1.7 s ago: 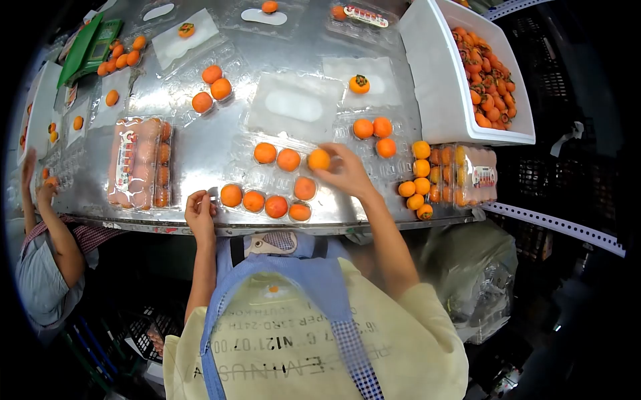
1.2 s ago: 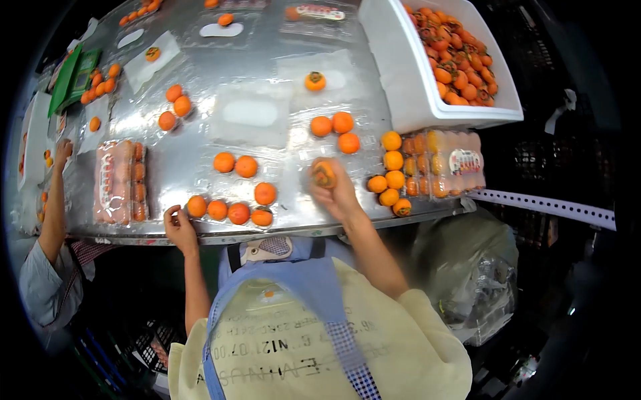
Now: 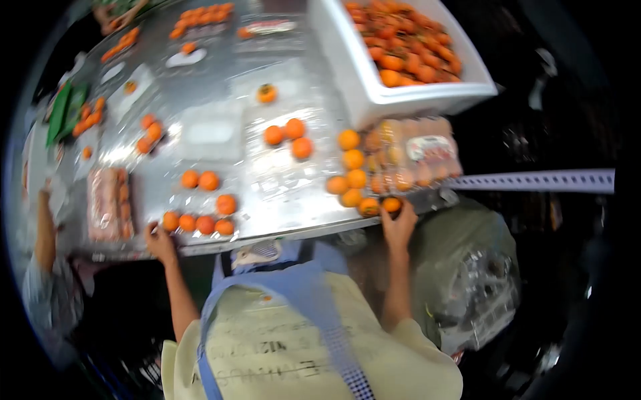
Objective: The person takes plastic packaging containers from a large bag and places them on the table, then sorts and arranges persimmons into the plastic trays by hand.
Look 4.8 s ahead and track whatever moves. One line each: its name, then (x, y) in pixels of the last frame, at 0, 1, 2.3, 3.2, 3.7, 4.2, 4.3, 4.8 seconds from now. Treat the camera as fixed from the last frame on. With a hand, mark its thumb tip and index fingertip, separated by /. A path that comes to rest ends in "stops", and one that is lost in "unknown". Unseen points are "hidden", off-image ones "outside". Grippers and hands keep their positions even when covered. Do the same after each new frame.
yellow-orange persimmon: (392, 205) (370, 204) stops
orange persimmon: (170, 221) (170, 221) (158, 215) (154, 213) (156, 212) (159, 211) (160, 211) (154, 210)
left hand: (159, 227)/(158, 222) (165, 227)/(163, 220) (159, 230)/(139, 206) (146, 226)/(146, 198) (151, 225)/(138, 200) (155, 227)/(139, 201) (156, 228)/(140, 200) (137, 216)/(150, 195)
right hand: (384, 209)/(399, 199) (204, 216)/(198, 213) (149, 230)/(152, 200) (153, 220)/(148, 200) (150, 221)/(152, 197) (147, 225)/(151, 200) (148, 225)/(152, 200) (152, 226)/(139, 192)

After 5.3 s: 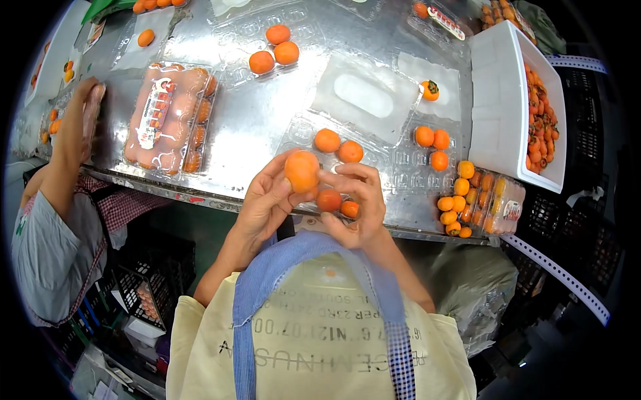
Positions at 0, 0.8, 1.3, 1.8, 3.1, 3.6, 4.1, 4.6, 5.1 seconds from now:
orange persimmon: (301, 171) (313, 169) (308, 172) (310, 174) (315, 167) (316, 157) (312, 164) (322, 142) (318, 46)
left hand: (287, 179)/(297, 150) (294, 167)/(302, 152) (292, 165)/(309, 153) (293, 165)/(310, 154) (308, 176)/(297, 145) (292, 165)/(293, 139) (302, 177)/(303, 144) (273, 154)/(278, 144) (265, 146)/(268, 139)
right hand: (322, 213)/(332, 180) (308, 192)/(322, 152) (315, 189)/(321, 159) (318, 185)/(322, 160) (309, 187)/(320, 148) (308, 176)/(321, 137) (305, 183)/(318, 144) (319, 160)/(330, 125) (316, 57)/(321, 31)

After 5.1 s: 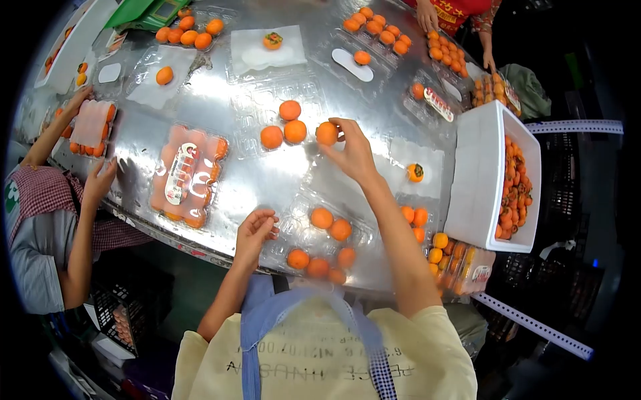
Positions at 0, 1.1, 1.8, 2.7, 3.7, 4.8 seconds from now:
orange persimmon: (346, 257) (346, 257) (346, 257) (346, 258) (329, 275) (338, 279)
left hand: (271, 220)/(273, 213) (271, 212)/(272, 207) (270, 236)/(265, 225) (272, 243)/(265, 232) (323, 278)/(331, 265) (331, 282)/(347, 268)
right hand: (324, 146)/(333, 123) (326, 140)/(331, 118) (421, 257)/(423, 252) (348, 269)/(358, 260) (330, 300)/(345, 276) (336, 301)/(353, 272)

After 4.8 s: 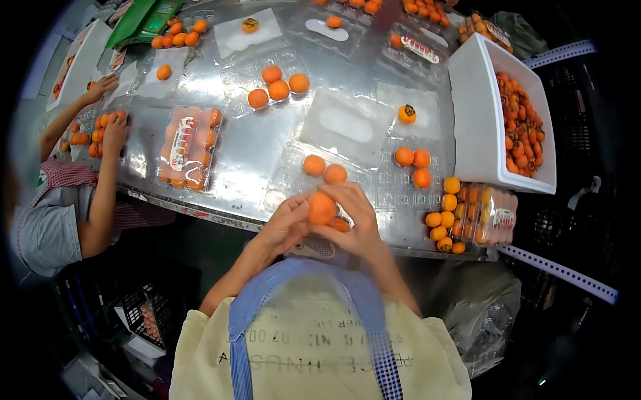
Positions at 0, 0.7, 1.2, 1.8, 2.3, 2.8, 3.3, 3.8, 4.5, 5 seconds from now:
orange persimmon: (320, 208) (321, 212) (320, 213) (320, 210) (323, 205) (351, 194) (397, 183) hidden hidden hidden
left hand: (305, 202)/(329, 195) (304, 201)/(331, 199) (304, 196)/(330, 202) (304, 189)/(332, 208) (314, 198)/(322, 190) (298, 184)/(306, 178) (298, 188)/(300, 182) (270, 189)/(271, 183) (271, 203)/(267, 189) (341, 238)/(349, 200)
right hand: (316, 227)/(324, 187) (328, 216)/(326, 194) (328, 218)/(324, 195) (318, 226)/(325, 195) (321, 221)/(331, 190) (347, 207)/(362, 183) (414, 187)/(394, 175) (462, 154)/(476, 138) (344, 235)/(347, 220) (353, 228)/(350, 205)

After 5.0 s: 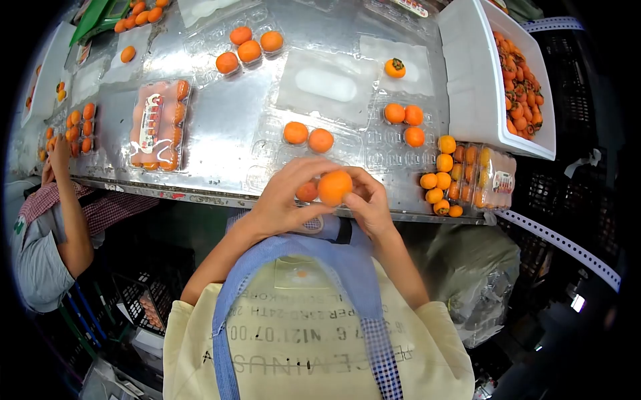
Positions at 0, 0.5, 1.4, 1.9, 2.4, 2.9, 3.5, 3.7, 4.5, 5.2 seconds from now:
orange persimmon: (335, 187) (331, 180) (324, 187) (333, 184) (333, 195) (317, 173) (318, 180) (321, 187) (317, 177) (312, 179)
left hand: (328, 209)/(334, 164) (319, 200)/(328, 161) (305, 169)/(319, 161) (320, 186)/(328, 166) (325, 204)/(332, 178) (298, 163)/(319, 165) (305, 173)/(319, 163) (310, 181)/(322, 167) (316, 194)/(312, 151) (312, 194)/(311, 162)
right hand: (342, 197)/(336, 170) (324, 201)/(334, 158) (314, 208)/(334, 170) (319, 190)/(323, 159) (338, 164)/(316, 158) (314, 196)/(320, 152) (323, 185)/(321, 162) (328, 179)/(324, 165) (319, 188)/(321, 155) (315, 197)/(319, 170)

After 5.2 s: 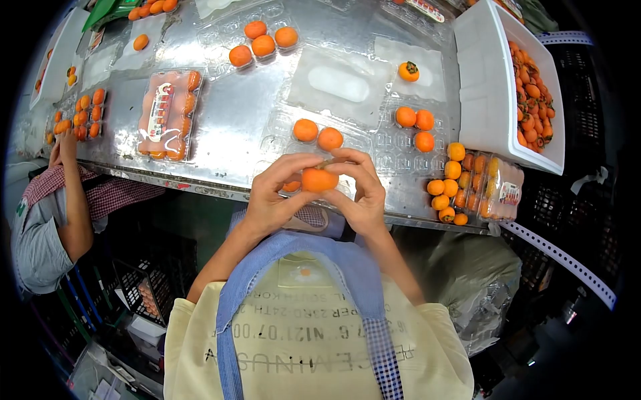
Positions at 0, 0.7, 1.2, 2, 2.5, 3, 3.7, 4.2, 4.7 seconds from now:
orange persimmon: (319, 178) (321, 180) (321, 182) (329, 165) (320, 165) (319, 167) (341, 173) (448, 146) (441, 153)
left hand: (319, 193)/(320, 161) (313, 193)/(317, 164) (319, 191)/(318, 166) (320, 184)/(316, 150) (302, 164)/(317, 150) (301, 160)/(322, 155) (321, 166)/(330, 160) (308, 163)/(313, 158) (310, 164)/(315, 158)
right hand: (321, 196)/(327, 169) (316, 192)/(329, 162) (332, 177)/(334, 155) (322, 183)/(338, 149) (316, 188)/(335, 151) (319, 187)/(332, 152) (337, 189)/(350, 156) (439, 153)/(455, 138) (451, 160)/(437, 146)

